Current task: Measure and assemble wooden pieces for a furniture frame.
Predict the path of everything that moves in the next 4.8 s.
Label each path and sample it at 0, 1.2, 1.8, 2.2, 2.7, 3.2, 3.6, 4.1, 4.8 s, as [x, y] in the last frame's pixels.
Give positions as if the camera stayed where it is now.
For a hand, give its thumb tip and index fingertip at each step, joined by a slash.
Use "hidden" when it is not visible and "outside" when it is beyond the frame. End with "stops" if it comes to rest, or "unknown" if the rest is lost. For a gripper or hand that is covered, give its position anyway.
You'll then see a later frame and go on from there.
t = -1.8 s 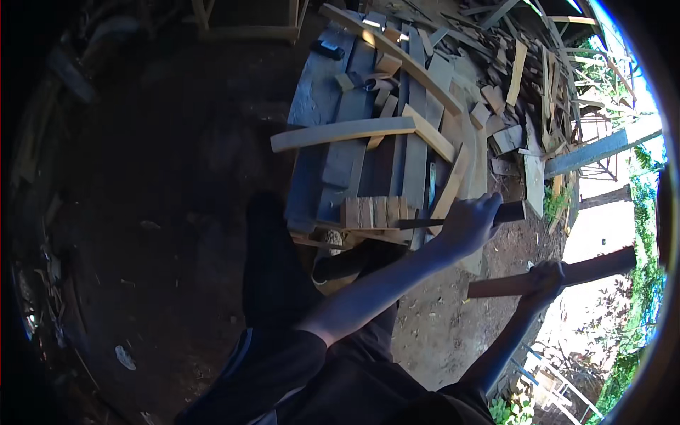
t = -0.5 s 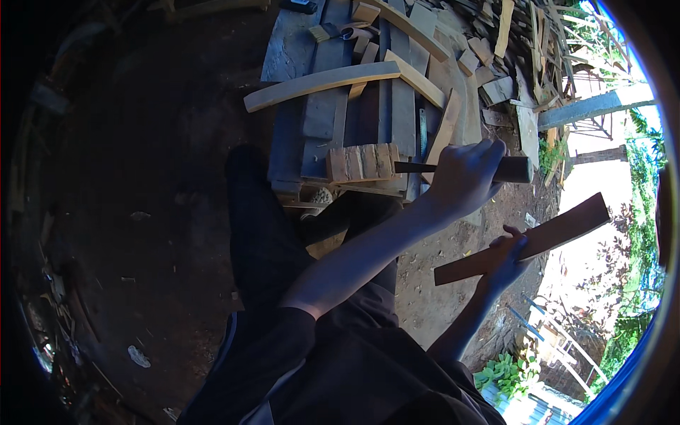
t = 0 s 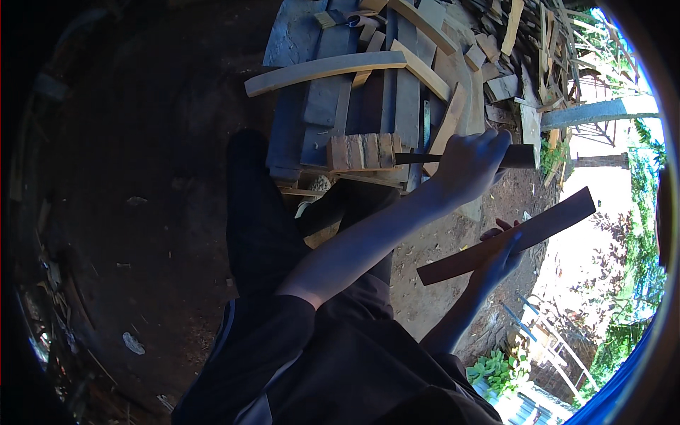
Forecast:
chisel with wooden handle: [461, 157] [463, 152] [467, 159] [461, 156] [460, 165] [461, 172] [463, 164] [454, 160] [446, 155]
curved brown wooden slat: [510, 241] [558, 187] [597, 221] [587, 243] [531, 237] [526, 239] [565, 255] [530, 205] [543, 213]
left hand: [504, 166]/[500, 144] [506, 159]/[501, 140] [508, 164]/[503, 142] [505, 166]/[501, 147] [503, 178]/[500, 158] [502, 187]/[503, 165] [502, 174]/[499, 154] [498, 168]/[490, 155] [491, 162]/[483, 151]
right hand: [519, 231]/[515, 221] [555, 187]/[558, 189] [565, 199]/[567, 200] [577, 215]/[579, 215] [513, 222]/[516, 224] [503, 227]/[507, 228] [565, 227]/[557, 232] [538, 202]/[543, 201] [522, 208]/[529, 208]

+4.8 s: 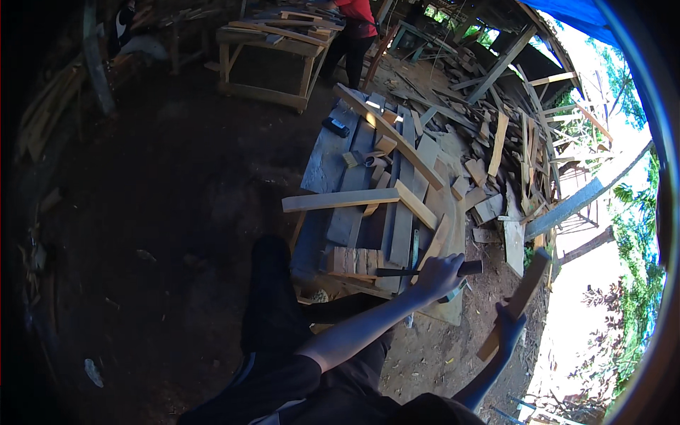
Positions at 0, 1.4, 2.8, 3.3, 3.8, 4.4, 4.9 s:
chisel with wooden handle: [429, 272] [318, 278] [324, 266] [337, 304] [330, 310] [336, 296] [369, 304]
curved brown wooden slat: [515, 306] [386, 276] [390, 282] [391, 275] [378, 278] stops
block of stacked short wooden pieces: [355, 261] [359, 266] [366, 258] [365, 251] [367, 265] [369, 257] [368, 265]
left hand: [465, 274]/[458, 266] [344, 286]/[347, 254] [357, 253]/[336, 259] [369, 288]/[360, 279] [344, 305]/[348, 290] [353, 292]/[355, 278] [399, 301]/[398, 290]
right hand: [496, 307]/[502, 305] [370, 279]/[386, 278] [382, 267]/[378, 274] [380, 261]/[383, 264] [372, 278]/[379, 277] [367, 276]/[373, 273] [367, 274]/[377, 271]

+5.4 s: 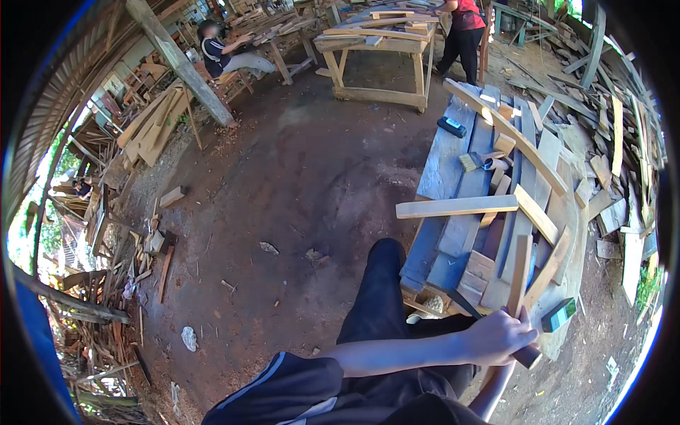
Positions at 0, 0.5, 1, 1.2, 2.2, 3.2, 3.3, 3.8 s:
chisel with wooden handle: [494, 331] [497, 309] [506, 317] [518, 325] [528, 304] [525, 299] stops
curved brown wooden slat: [514, 310] [522, 340] [514, 343] [518, 357] [533, 357] [555, 375] stops
left hand: [528, 350]/[523, 338] [529, 318]/[521, 311] [537, 330]/[537, 321] [539, 349]/[545, 338] [553, 320]/[561, 307] [551, 311]/[555, 303] stops
right hand: [516, 319]/[514, 313] [513, 337]/[521, 333] [513, 334]/[527, 329] [513, 347]/[520, 344] [535, 344]/[527, 354] [559, 360]/[558, 366] [554, 359]/[552, 365] [554, 361]/[551, 366]

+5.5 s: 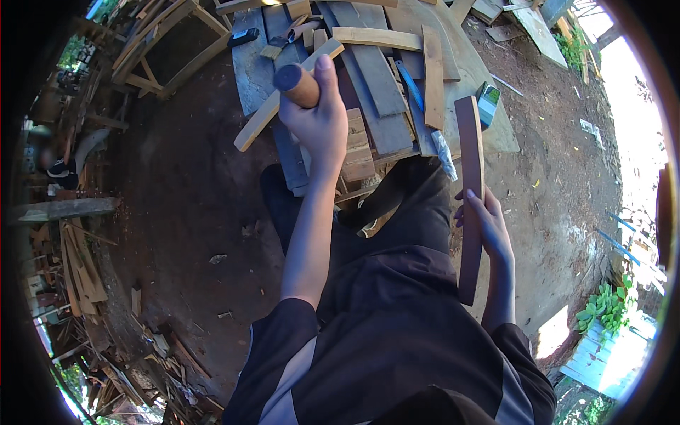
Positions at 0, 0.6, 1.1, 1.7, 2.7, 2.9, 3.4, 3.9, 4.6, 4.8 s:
chisel with wooden handle: [308, 106] [415, 124] [427, 126] [400, 116] [347, 184] [344, 182] [293, 196] [115, 257] [245, 230] [146, 229]
curved brown wooden slat: [473, 197] [492, 186] [527, 182] [522, 181] [442, 157] [405, 154] [354, 193] [356, 181] [383, 184] [378, 185]
left hand: [326, 61]/[327, 84] [466, 108]/[450, 112] [467, 122]/[466, 117] [437, 108]/[435, 101] [378, 178]/[359, 154] [368, 172]/[349, 155] [324, 177]/[296, 159] [92, 214]/[81, 225] [267, 205]/[232, 185] [148, 185]/[107, 188]
right hand: [468, 193]/[462, 193] [481, 180]/[482, 186] [523, 164]/[522, 173] [517, 159]/[516, 164] [431, 167]/[444, 134] [395, 174]/[392, 134] [350, 252]/[342, 238] [350, 223]/[350, 212] [375, 204]/[376, 204] [372, 203]/[372, 197]

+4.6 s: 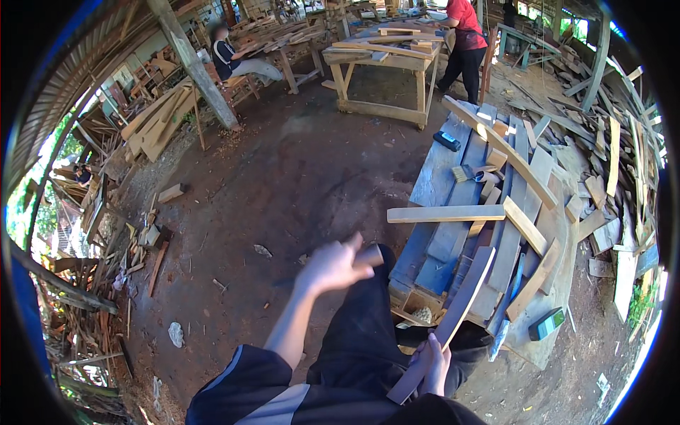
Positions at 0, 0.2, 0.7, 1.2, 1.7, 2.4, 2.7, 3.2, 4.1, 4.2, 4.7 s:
chisel with wooden handle: [335, 269] [282, 189] [417, 305] [469, 380] [492, 336] [496, 318] [498, 316] stops
curved brown wooden slat: [448, 327] [445, 325] [457, 332] [513, 351] [505, 368] [532, 379] [535, 382] [523, 381] [537, 356] [541, 351] [555, 336]
left hand: [368, 271]/[357, 232] [319, 168]/[288, 129] [453, 323]/[451, 306] [471, 413]/[478, 408] [517, 362]/[513, 356] [522, 333]/[524, 329] [523, 328]/[526, 324] [524, 323]/[528, 319] [526, 320]/[527, 317] [524, 321]/[526, 318] [524, 332]/[524, 324]
right hand: [432, 335]/[430, 336] [432, 333]/[433, 330] [448, 339]/[441, 337] [505, 351]/[498, 346] [504, 367]/[496, 364] [530, 372]/[527, 373] [528, 382]/[525, 389] [524, 375]/[520, 375] [547, 350]/[535, 349] [554, 339]/[543, 336] [552, 328]/[545, 330]

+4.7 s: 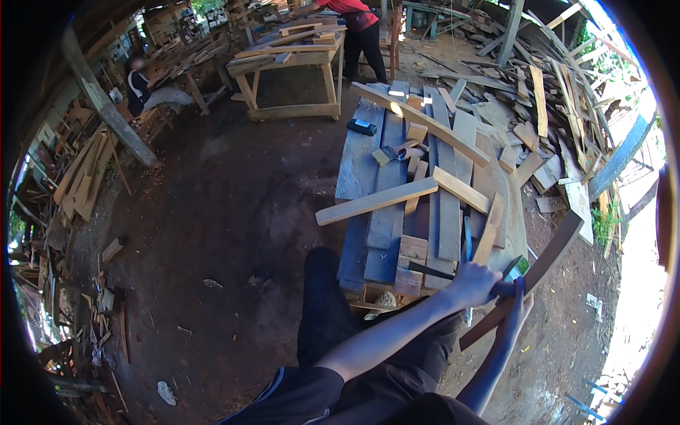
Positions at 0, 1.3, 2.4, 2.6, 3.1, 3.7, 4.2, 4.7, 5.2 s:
curved brown wooden slat: [526, 285] [507, 331] [505, 330] [508, 334] [508, 338] [500, 338] [499, 339] [497, 340] [503, 343]
right hand: [520, 279]/[513, 282] [504, 322]/[503, 327] [501, 323]/[501, 330] [511, 321]/[509, 326] [513, 323]/[510, 330] [491, 335]/[492, 338] [491, 334]/[493, 338] [489, 335]/[492, 340] [499, 333]/[500, 339]

